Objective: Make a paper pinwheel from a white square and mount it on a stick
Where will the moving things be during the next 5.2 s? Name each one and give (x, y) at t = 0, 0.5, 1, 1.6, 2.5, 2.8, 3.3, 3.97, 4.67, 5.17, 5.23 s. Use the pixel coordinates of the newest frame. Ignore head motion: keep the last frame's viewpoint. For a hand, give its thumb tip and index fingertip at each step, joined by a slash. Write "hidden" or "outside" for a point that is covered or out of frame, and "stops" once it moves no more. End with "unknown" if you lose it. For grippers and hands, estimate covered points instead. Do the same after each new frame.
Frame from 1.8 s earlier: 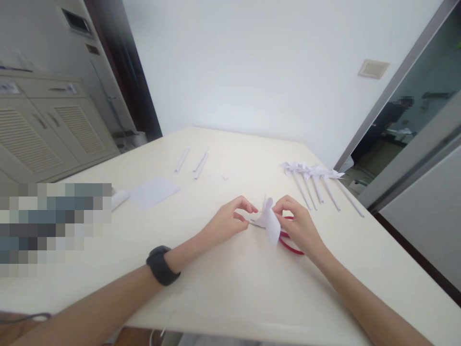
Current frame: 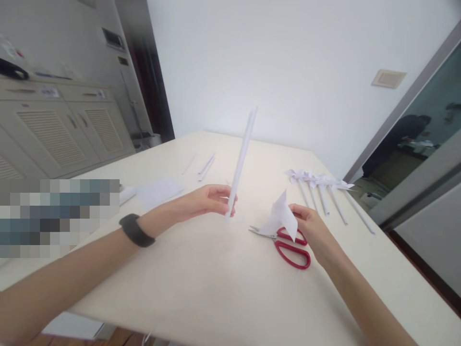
white paper pinwheel head: (282, 217) (259, 241) (257, 248) (257, 256) (256, 260) (257, 261) (257, 262) (251, 266) (240, 205) (229, 190) (230, 191)
rolled white paper stick: (242, 161) (226, 184) (224, 196) (224, 202) (223, 207) (224, 209) (224, 211) (227, 211) (156, 254) (223, 270) (225, 268)
left hand: (232, 212)/(237, 205) (237, 224)/(238, 218) (240, 229)/(239, 228) (238, 237)/(239, 234) (240, 237)/(241, 237) (241, 241)/(242, 239) (242, 241)/(243, 242) (243, 242)/(244, 241) (232, 217)/(230, 216) (224, 208)/(226, 214) (224, 209)/(226, 214)
right hand: (284, 218)/(281, 218) (263, 236)/(266, 242) (257, 240)/(265, 248) (256, 245)/(262, 252) (256, 250)/(263, 257) (253, 253)/(258, 259) (257, 251)/(256, 259) (248, 255)/(255, 262) (279, 215)/(276, 235) (230, 284)/(208, 289) (227, 292)/(208, 294)

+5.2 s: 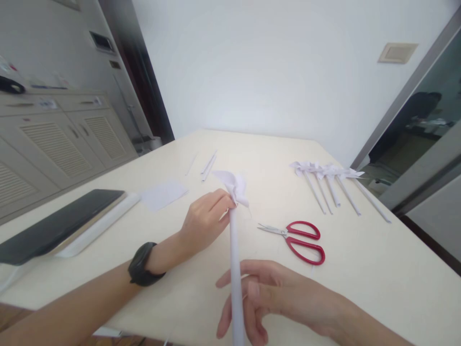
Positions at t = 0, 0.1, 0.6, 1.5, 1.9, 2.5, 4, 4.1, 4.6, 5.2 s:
white paper pinwheel head: (234, 188) (235, 188) (258, 156) (292, 149) (287, 144) (280, 150) (239, 161) (247, 161) (236, 162) (252, 160)
rolled white paper stick: (236, 274) (237, 273) (258, 227) (268, 215) (265, 214) (266, 219) (248, 236) (250, 240) stops
left hand: (231, 207)/(233, 213) (231, 207)/(233, 213) (227, 208)/(229, 212) (257, 268)/(262, 266) (256, 265)/(259, 262) (255, 233)/(260, 228) (254, 250)/(264, 259) (253, 251)/(263, 259) (254, 247)/(265, 248) (257, 235)/(266, 235)
right hand: (244, 290)/(221, 293) (241, 297)/(222, 299) (258, 262)/(251, 260) (253, 244)/(258, 242) (255, 245)/(259, 244) (258, 256)/(255, 251) (252, 279)/(237, 278) (250, 280)/(235, 284) (246, 274)/(234, 266) (251, 263)/(239, 261)

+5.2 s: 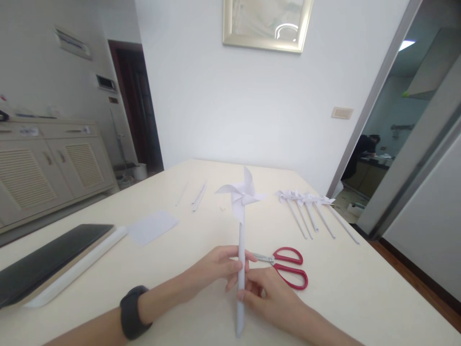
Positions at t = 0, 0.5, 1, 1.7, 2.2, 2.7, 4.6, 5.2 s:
white paper pinwheel head: (242, 194) (247, 187) (229, 188) (289, 163) hidden hidden (279, 195) (279, 195)
rolled white paper stick: (241, 269) (249, 251) (245, 242) (294, 201) hidden hidden (290, 217) (290, 217)
left hand: (248, 262)/(256, 262) (249, 265)/(250, 263) (242, 253)/(246, 249) (247, 264)/(249, 267) (248, 269)/(248, 274) (248, 270)/(248, 276) (247, 274)/(247, 281) (246, 274)/(247, 282)
right hand: (243, 293)/(231, 292) (247, 275)/(243, 283) (246, 280)/(256, 291) (293, 229)/(293, 222) unknown

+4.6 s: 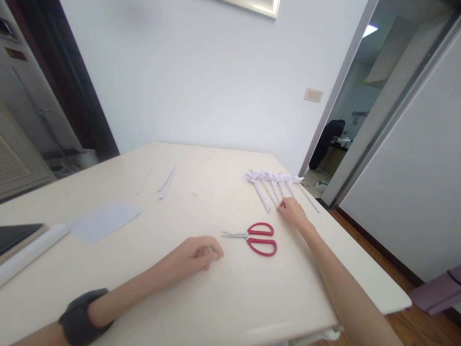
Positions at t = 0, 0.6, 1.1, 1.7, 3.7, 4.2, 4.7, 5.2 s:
thin white stick: (145, 181) (145, 181) (145, 181) (145, 181) (153, 185) (152, 193) (151, 200) (151, 200)
left hand: (220, 254)/(220, 260) (219, 254)/(220, 261) (218, 255)/(221, 260) (218, 256)/(221, 261) (147, 201)/(146, 193) unknown

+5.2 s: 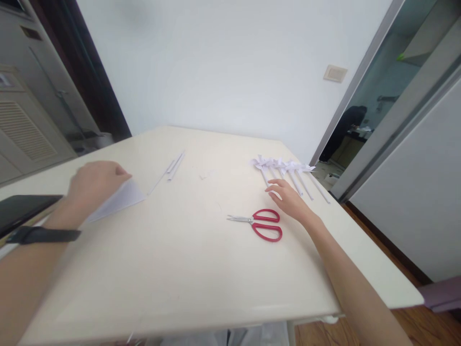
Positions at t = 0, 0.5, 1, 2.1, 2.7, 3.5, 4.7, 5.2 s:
white paper square: (117, 197) (229, 200) (224, 203) (219, 211) (217, 211) (215, 212) (215, 230) (222, 223)
left hand: (138, 174)/(126, 176) (209, 223)/(215, 223) (212, 206)/(211, 186) (220, 225)/(230, 219) (218, 228)/(229, 219) (217, 229)/(228, 218) (219, 236)/(225, 226) (220, 238)/(229, 231)
right hand: (269, 195)/(266, 190) (249, 196)/(236, 209) (246, 203)/(243, 212) (245, 209)/(222, 197) (233, 226)/(213, 216) (226, 233)/(211, 217) (225, 233)/(223, 199) (226, 234)/(222, 217)

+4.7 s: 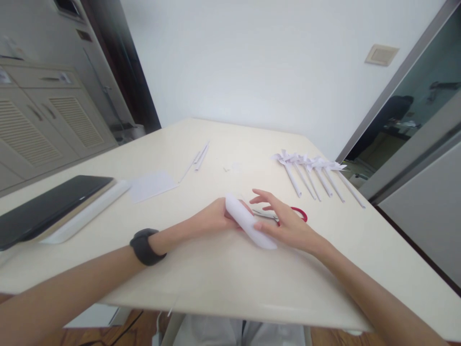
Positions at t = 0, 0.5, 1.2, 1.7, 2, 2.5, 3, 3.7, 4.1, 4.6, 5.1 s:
white paper square: (249, 223) (254, 217) (258, 211) (260, 208) (259, 208) (260, 207) (261, 208) (265, 212) (266, 212) (261, 209) (259, 209)
left hand: (248, 229)/(253, 219) (249, 230)/(257, 225) (252, 234)/(253, 219) (249, 231)/(246, 228) (250, 230)/(246, 228) (252, 226)/(246, 227) (250, 221)/(246, 222) (250, 221)/(244, 222) (249, 219)/(245, 221) (246, 217)/(243, 218) (245, 216)/(242, 217)
right hand: (256, 227)/(253, 192) (255, 228)/(250, 210) (258, 221)/(255, 209) (260, 217)/(259, 208) (260, 217)/(259, 208) (260, 218)/(258, 209) (259, 218)/(260, 210) (259, 218)/(260, 217) (259, 217)/(259, 216) (262, 210)/(261, 211) (264, 211)/(272, 217)

